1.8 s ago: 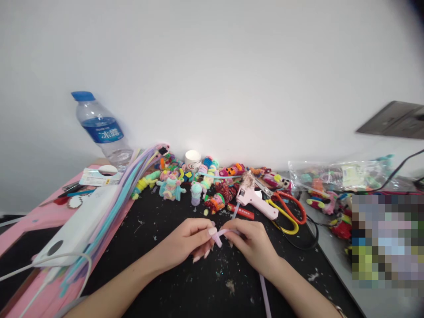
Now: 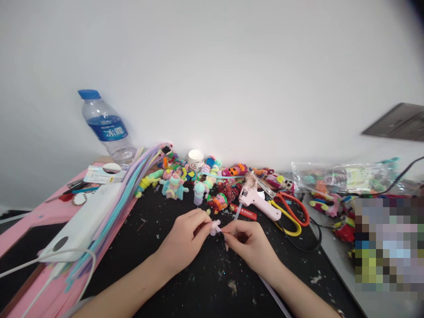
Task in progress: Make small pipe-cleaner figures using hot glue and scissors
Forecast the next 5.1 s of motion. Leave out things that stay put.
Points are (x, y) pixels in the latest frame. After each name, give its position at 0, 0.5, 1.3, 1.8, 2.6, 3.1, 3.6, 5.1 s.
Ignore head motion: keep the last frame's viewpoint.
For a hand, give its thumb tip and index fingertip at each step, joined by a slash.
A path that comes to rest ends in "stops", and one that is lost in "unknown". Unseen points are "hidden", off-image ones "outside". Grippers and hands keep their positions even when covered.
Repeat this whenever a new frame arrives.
lilac pipe cleaner: (217, 228) (217, 230) (220, 249) (215, 228) (219, 244) (220, 237) (216, 230) (216, 231)
left hand: (213, 222)/(210, 234) (217, 220)/(208, 238) (225, 247)/(208, 260) (213, 223)/(200, 238) (222, 236)/(212, 250) (220, 235)/(204, 248) (215, 216)/(207, 234) (218, 223)/(214, 233)
right hand: (222, 235)/(219, 239) (219, 240)/(222, 249) (228, 248)/(229, 249) (228, 232)/(220, 235) (220, 249)/(231, 252) (228, 228)/(233, 239) (222, 239)/(218, 246) (222, 236)/(221, 242)

